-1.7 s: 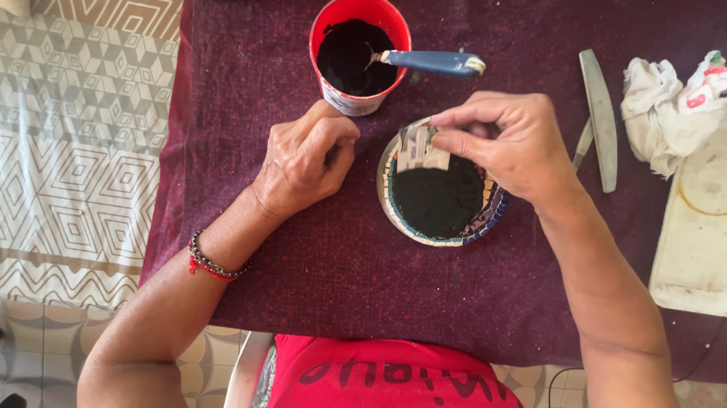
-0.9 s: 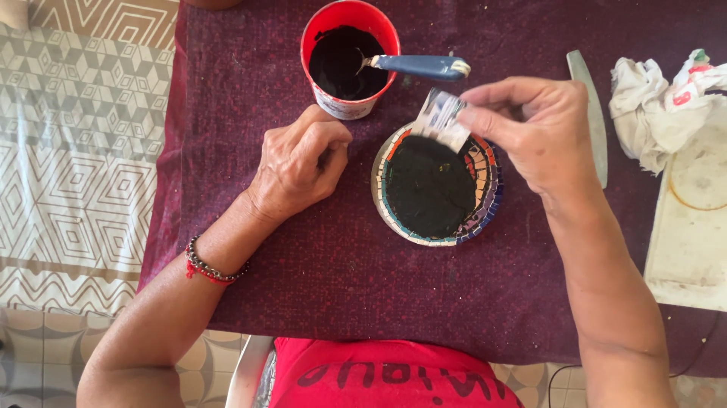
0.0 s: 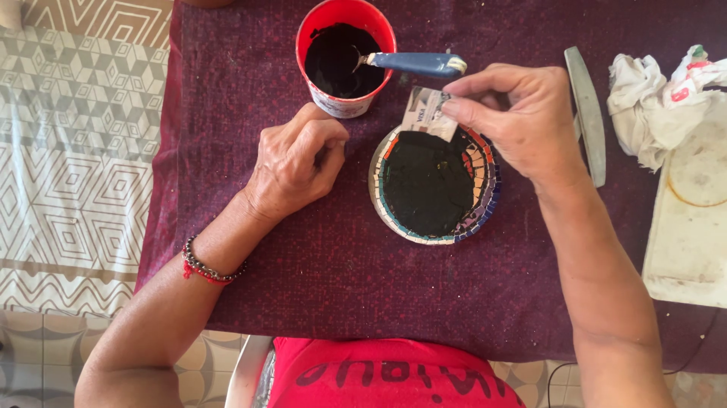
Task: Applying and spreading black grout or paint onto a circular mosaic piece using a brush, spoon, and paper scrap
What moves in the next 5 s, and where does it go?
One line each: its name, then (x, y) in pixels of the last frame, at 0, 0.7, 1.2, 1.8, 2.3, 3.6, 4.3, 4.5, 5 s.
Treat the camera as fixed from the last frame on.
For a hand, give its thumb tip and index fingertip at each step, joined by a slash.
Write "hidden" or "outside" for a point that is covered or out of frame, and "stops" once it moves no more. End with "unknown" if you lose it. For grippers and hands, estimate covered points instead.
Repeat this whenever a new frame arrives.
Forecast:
cut plastic card scraper: (431, 114) (444, 114) (431, 124) (444, 115) (451, 180) (456, 243) (465, 179) (469, 202) (485, 238)
right hand: (440, 107)/(447, 91) (452, 106)/(461, 92) (441, 116)/(448, 105) (464, 113)/(466, 107) (473, 184)/(462, 178) (482, 253)/(463, 250) (490, 180)/(473, 180) (492, 207)/(475, 208) (509, 249)/(492, 246)

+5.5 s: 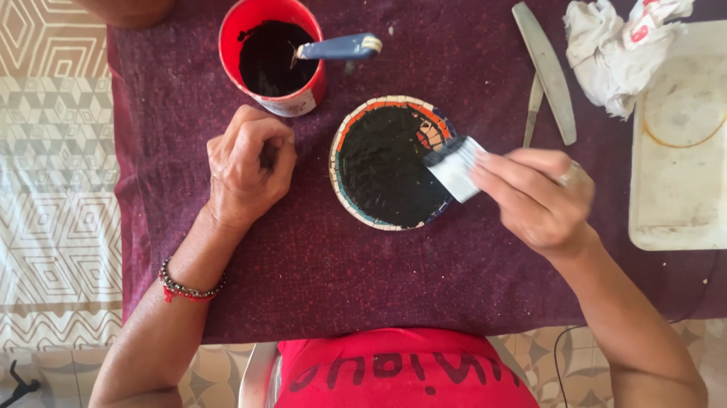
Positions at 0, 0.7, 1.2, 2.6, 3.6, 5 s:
cut plastic card scraper: (457, 168) (460, 199) (369, 144) (435, 161) (430, 164) (463, 133)
left hand: (282, 132)/(282, 137) (280, 133)/(282, 137) (277, 131)/(277, 136) (278, 130)/(276, 137) (283, 129)/(282, 131) (300, 115)/(192, 57)
right hand: (495, 175)/(471, 172) (482, 205)/(474, 200) (394, 138)/(378, 138) (463, 164)/(447, 163) (453, 163)/(436, 167) (486, 142)/(479, 117)

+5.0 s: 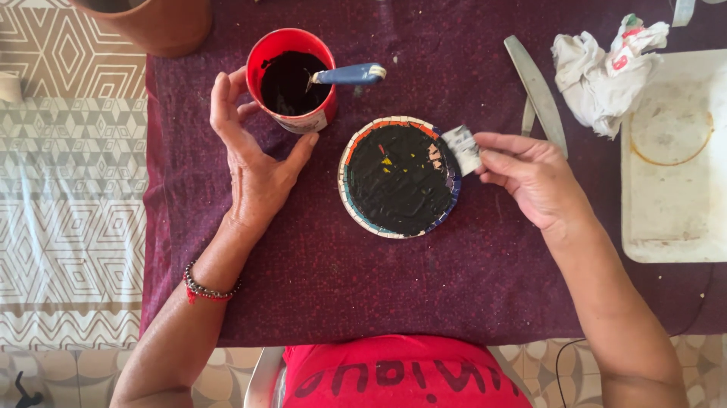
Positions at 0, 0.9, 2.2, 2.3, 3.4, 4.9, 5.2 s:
red plastic cup of black grout: (292, 79) (303, 81) (368, 109) (376, 109) (336, 102) (277, 73) (277, 72)
blue-handled spoon: (336, 76) (353, 87) (448, 123) (453, 122) (471, 124) (502, 133) (493, 126)
cut plastic card scraper: (461, 151) (481, 71) (507, 85) (509, 83) (541, 97) (588, 101) (578, 92)
left hand: (312, 133)/(222, 82) (332, 126)/(249, 48) (388, 128)/(413, 102) (394, 127)/(420, 102) (351, 124)/(298, 77) (317, 110)/(216, 60) (317, 110)/(216, 60)
right hand: (483, 159)/(476, 137) (486, 110)/(481, 85) (495, 140)/(487, 128) (502, 136)/(493, 124) (563, 123)/(546, 125) (587, 144)/(573, 142) (574, 136)/(561, 135)

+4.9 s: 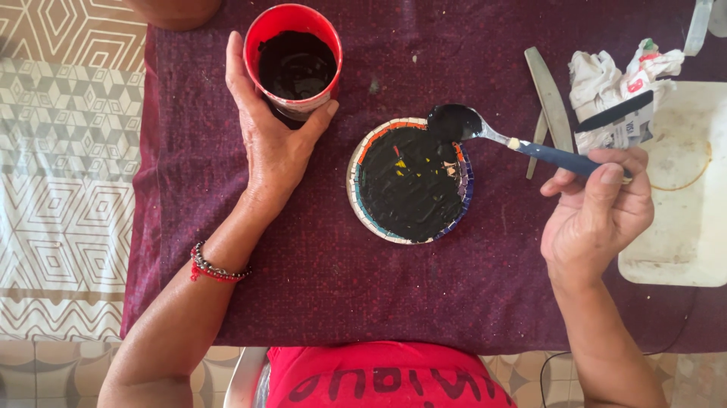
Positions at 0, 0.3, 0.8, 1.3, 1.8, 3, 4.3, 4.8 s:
blue-handled spoon: (520, 146) (512, 139) (505, 135) (495, 137) (489, 139) (494, 144) (550, 205) (543, 199)
cut plastic card scraper: (616, 124) (607, 113) (598, 112) (586, 115) (577, 116) (584, 118) (659, 210) (649, 204)
right hand: (612, 167)/(593, 162) (600, 158)/(583, 154) (591, 154)/(575, 151) (578, 157)/(562, 150) (568, 164)/(554, 154) (579, 165)/(564, 158) (653, 250)/(624, 237) (640, 237)/(612, 226)

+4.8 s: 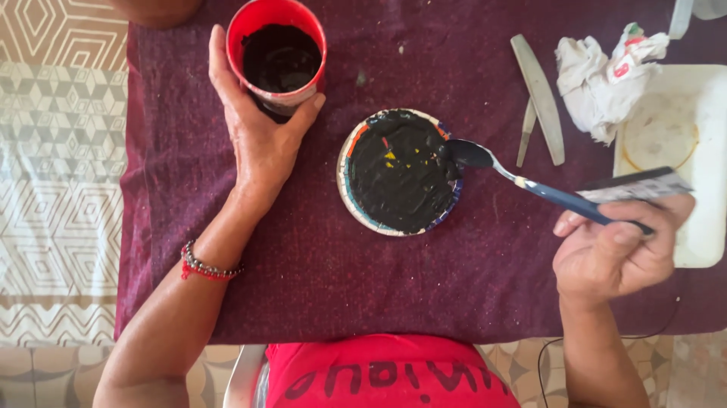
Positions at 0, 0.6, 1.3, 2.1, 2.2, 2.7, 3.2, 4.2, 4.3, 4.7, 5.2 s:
red plastic cup of black grout: (276, 56) (277, 56) (311, 82) (267, 55) stops
blue-handled spoon: (534, 187) (529, 176) (392, 80) (308, 29) stops
cut plastic card scraper: (636, 187) (629, 171) (459, 1) (444, 116) (396, 121) (386, 129) (418, 128) (442, 172) (441, 179) (439, 203) (448, 163)
left hand: (318, 98)/(215, 35) (318, 99)/(215, 35) (346, 111)/(219, 49) (313, 104)/(195, 40) stops
right hand: (628, 220)/(601, 210) (624, 209)/(597, 196) (461, 61)/(446, 56) (452, 115)/(454, 116) (420, 107)/(409, 106) (398, 113)/(391, 128) (435, 116)/(421, 126) (472, 173)/(448, 172) (468, 180)/(448, 179) (451, 208)/(442, 203) (469, 162)/(464, 157)

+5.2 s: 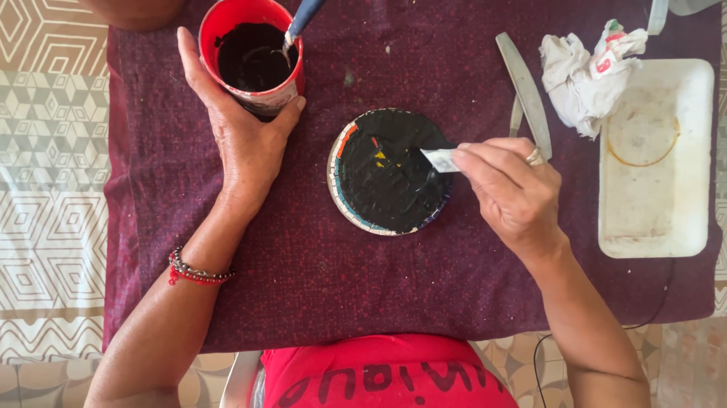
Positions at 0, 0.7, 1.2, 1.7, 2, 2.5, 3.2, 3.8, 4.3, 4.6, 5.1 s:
cut plastic card scraper: (441, 160) (428, 220) (436, 173) (416, 225) (441, 154) (431, 216) (429, 219) (397, 224) (396, 182) (374, 200) (362, 148)
right hand: (461, 158)/(456, 153) (441, 222)/(434, 220) (449, 175)/(445, 170) (422, 234)/(422, 225) (452, 159)/(455, 150) (436, 224)/(440, 216) (433, 232)/(433, 231) (405, 245)/(409, 243) (397, 202)/(400, 199) (387, 220)/(384, 210) (388, 147)/(380, 154)

